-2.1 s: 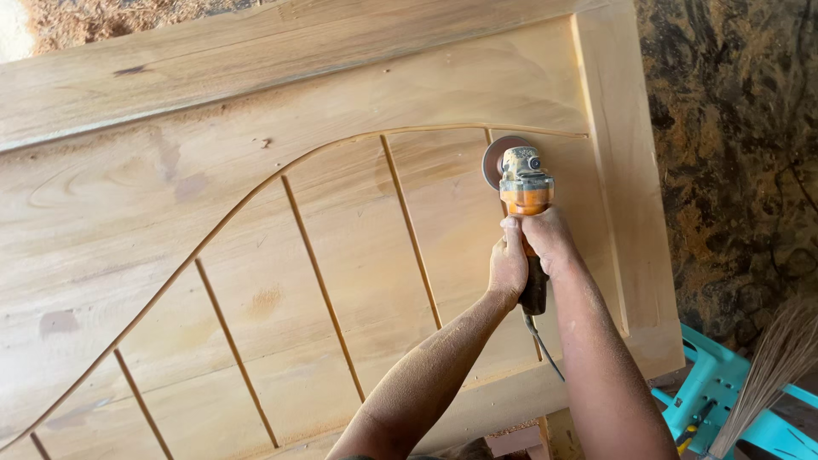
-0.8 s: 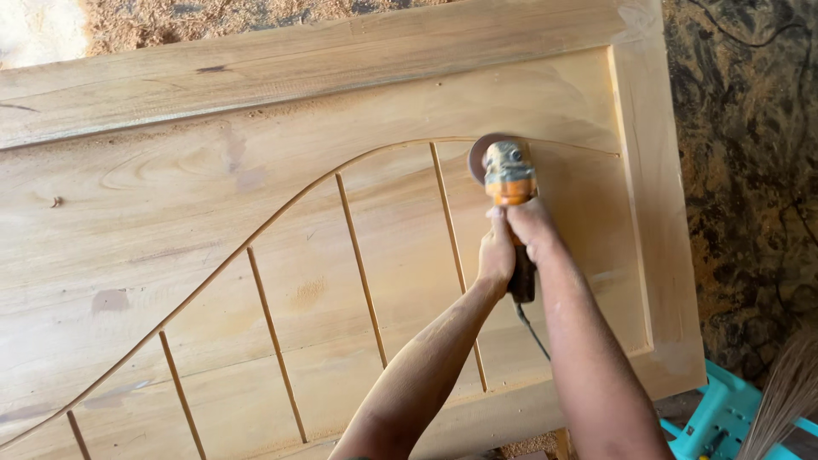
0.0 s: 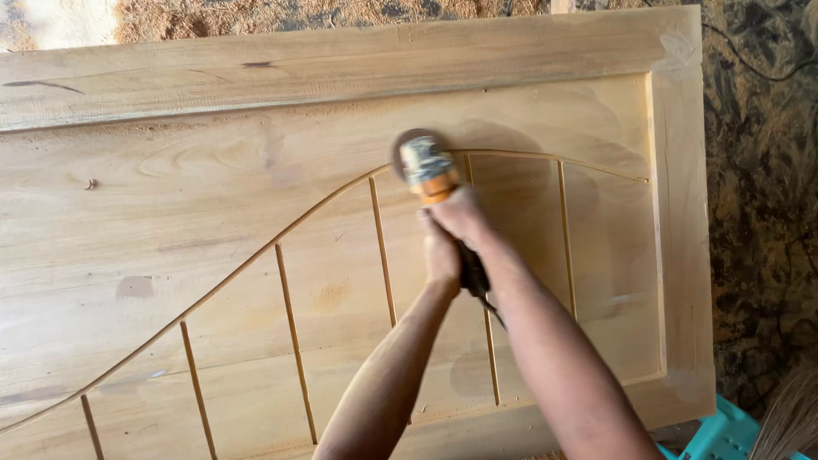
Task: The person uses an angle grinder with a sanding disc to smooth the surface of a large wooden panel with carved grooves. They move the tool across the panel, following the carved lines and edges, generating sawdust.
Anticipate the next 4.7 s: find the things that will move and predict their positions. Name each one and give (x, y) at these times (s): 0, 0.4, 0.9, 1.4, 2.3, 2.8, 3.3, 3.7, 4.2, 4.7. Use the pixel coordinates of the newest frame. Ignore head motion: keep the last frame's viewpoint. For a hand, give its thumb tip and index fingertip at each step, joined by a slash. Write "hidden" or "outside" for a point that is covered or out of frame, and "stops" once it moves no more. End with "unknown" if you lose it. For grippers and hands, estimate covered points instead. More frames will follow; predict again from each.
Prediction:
orange angle grinder with sanding disc: (438, 194) (507, 169) (463, 159) (367, 167) (371, 160) (456, 144) (623, 133) (505, 145) (396, 181) (492, 206)
left hand: (424, 212)/(458, 215) (494, 181)/(511, 210) (448, 178)/(475, 214) (363, 198)/(406, 198) (363, 186)/(408, 200) (444, 165)/(481, 194) (611, 147)/(596, 187) (494, 166)/(515, 199) (389, 211)/(423, 214) (481, 225)/(504, 246)
right hand: (425, 203)/(432, 204) (488, 180)/(492, 177) (442, 172)/(448, 169) (363, 192)/(373, 183) (360, 181)/(372, 175) (438, 162)/(446, 156) (598, 143)/(598, 144) (485, 160)/(492, 157) (387, 204)/(399, 198) (473, 221)/(479, 215)

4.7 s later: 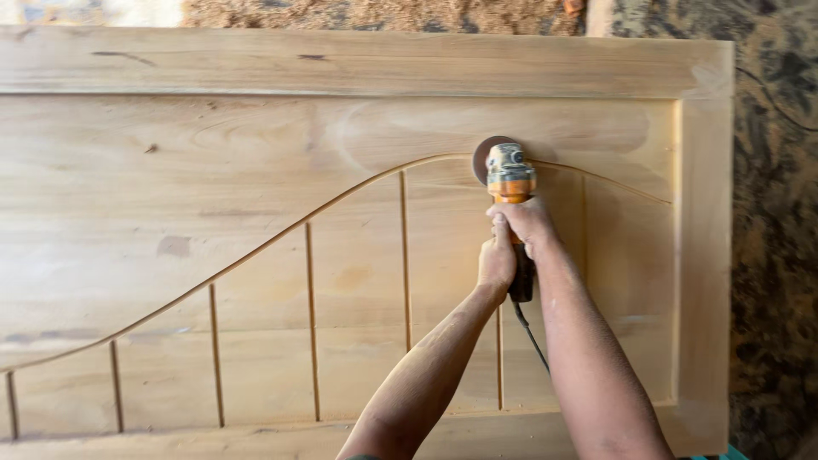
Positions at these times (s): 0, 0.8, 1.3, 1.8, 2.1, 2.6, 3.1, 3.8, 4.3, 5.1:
orange angle grinder with sanding disc: (513, 199) (360, 259) (519, 265) (472, 255) (410, 245) (540, 289) (462, 295) (534, 310) (490, 328) (415, 352)
left hand: (499, 216)/(521, 243) (362, 290)/(398, 277) (500, 284)/(531, 308) (453, 274)/(488, 304) (394, 270)/(435, 291) (521, 303)/(538, 342) (446, 315)/(482, 334) (512, 331)/(539, 356) (469, 341)/(500, 363) (387, 367)/(411, 406)
right hand: (491, 211)/(499, 207) (362, 282)/(378, 267) (497, 276)/(504, 270) (452, 267)/(458, 263) (392, 264)/(403, 257) (516, 296)/(521, 299) (445, 309)/(454, 304) (512, 322)/(518, 320) (470, 339)/(476, 336) (391, 360)/(399, 358)

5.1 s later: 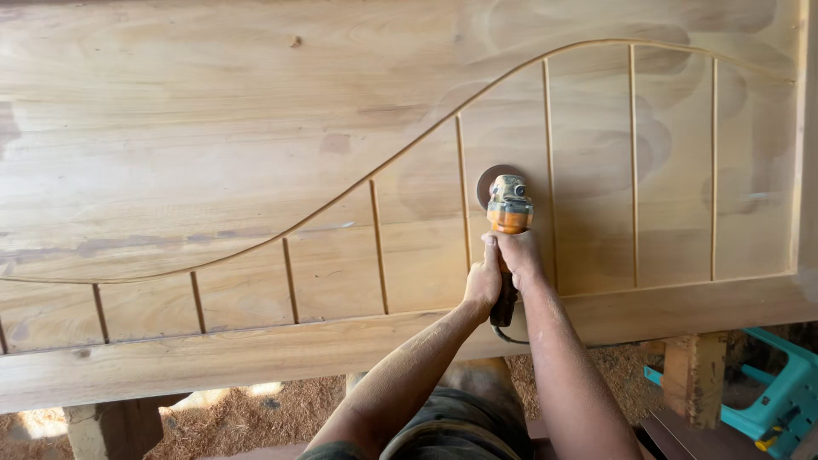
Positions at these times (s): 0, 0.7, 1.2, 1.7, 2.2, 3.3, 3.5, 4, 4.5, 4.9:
orange angle grinder with sanding disc: (510, 229) (439, 246) (492, 241) (375, 251) (341, 261) (332, 262) (310, 283) (478, 266) (344, 304) (407, 308)
left hand: (488, 241)/(508, 280) (423, 268)/(462, 273) (470, 253)/(502, 282) (353, 274)/(399, 283) (324, 297)/(368, 284) (312, 287)/(356, 287) (306, 308)/(351, 292) (458, 279)/(485, 310) (334, 336)/(374, 326) (398, 345)/(412, 370)
right hand: (487, 240)/(492, 239) (424, 261)/(432, 254) (473, 249)/(479, 247) (360, 265)/(369, 263) (324, 284)/(337, 274) (308, 277)/(316, 270) (307, 304)/(321, 288) (458, 277)/(463, 275) (330, 327)/(342, 310) (377, 325)/(384, 318)

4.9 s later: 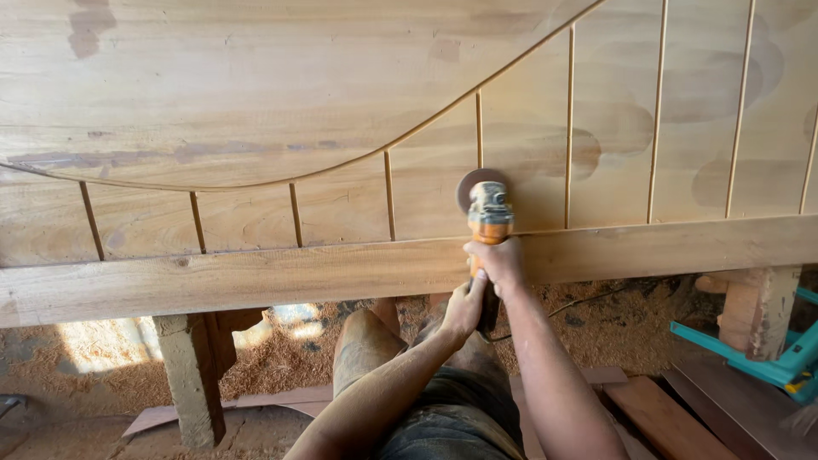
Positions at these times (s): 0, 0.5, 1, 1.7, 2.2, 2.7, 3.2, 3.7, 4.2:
orange angle grinder with sanding disc: (491, 236) (412, 238) (534, 239) (590, 255) (493, 269) (391, 275) (523, 272) (588, 266) (501, 266)
left hand: (477, 275)/(487, 302) (415, 276)/(442, 298) (531, 272)/(542, 295) (585, 288)/(581, 317) (491, 305)/(495, 332) (396, 312)/(428, 325) (522, 303)/(540, 326) (586, 297)/(584, 322) (499, 298)/(507, 319)
right hand: (465, 250)/(470, 245) (401, 256)/(409, 250) (520, 250)/(524, 243) (569, 265)/(573, 261) (472, 284)/(477, 280) (378, 295)/(388, 289) (508, 288)/(513, 281) (570, 274)/(574, 269) (481, 279)/(485, 276)

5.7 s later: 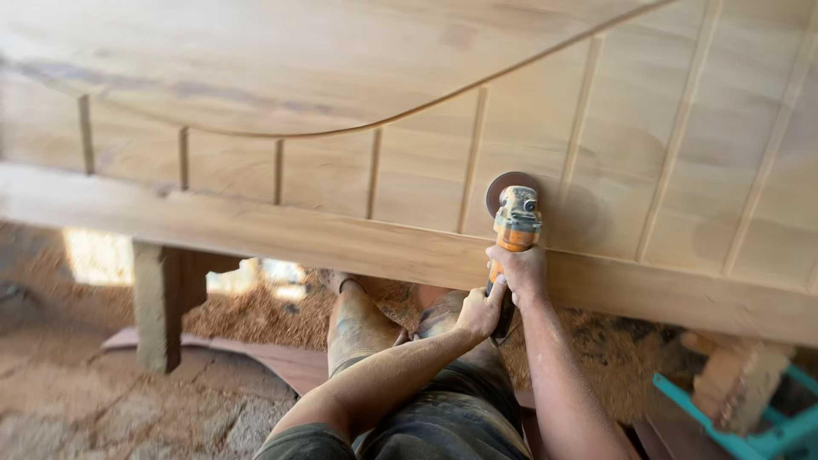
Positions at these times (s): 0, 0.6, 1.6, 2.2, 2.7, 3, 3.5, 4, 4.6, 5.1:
orange angle grinder with sanding disc: (515, 243) (372, 216) (370, 226) (296, 213) (204, 182) (216, 177) (281, 192) (247, 213) (227, 185) (307, 192)
left hand: (502, 278)/(501, 308) (369, 254)/(381, 283) (366, 262)/(382, 285) (299, 249)/(319, 276) (213, 219)/(246, 241) (232, 217)/(272, 234) (272, 217)/(309, 239) (231, 221)/(270, 239) (222, 211)/(267, 234) (288, 213)/(308, 248)
right hand: (489, 250)/(497, 246) (341, 230)/(348, 222) (342, 238)/(350, 235) (268, 226)/(276, 227) (173, 197)/(187, 193) (184, 196)/(197, 198) (250, 204)/(259, 206) (214, 208)/(225, 208) (200, 201)/(215, 196) (272, 198)/(286, 191)

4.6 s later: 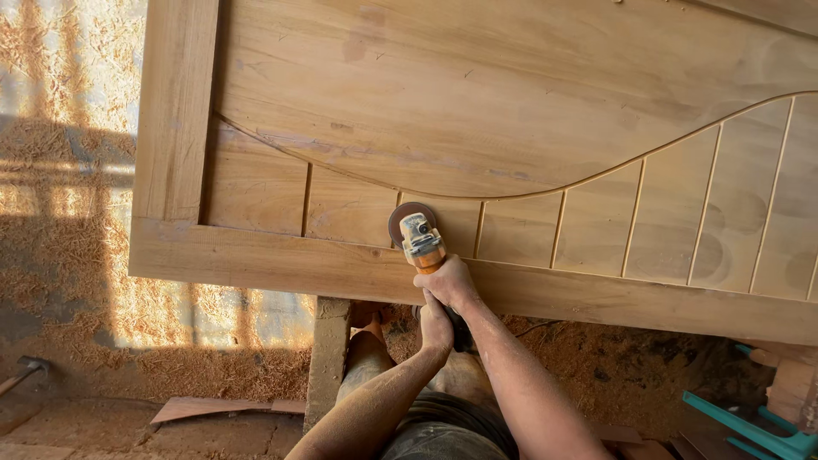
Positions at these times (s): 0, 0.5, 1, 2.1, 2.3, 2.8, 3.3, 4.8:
orange angle grinder with sanding disc: (431, 263) (503, 266) (538, 264) (496, 268) (501, 271) (589, 253) (483, 222) (358, 244)
left hand: (425, 288)/(457, 306) (482, 286)/(490, 316) (519, 285)/(529, 308) (481, 290)/(496, 311) (492, 296)/(511, 313) (578, 270)/(571, 299) (473, 248)/(487, 266) (359, 272)/(388, 282)
right hand: (420, 281)/(427, 275) (480, 274)/(487, 266) (517, 273)/(522, 267) (481, 280)/(485, 277) (491, 284)/(497, 278) (569, 260)/(571, 259) (465, 237)/(471, 236) (344, 265)/(352, 263)

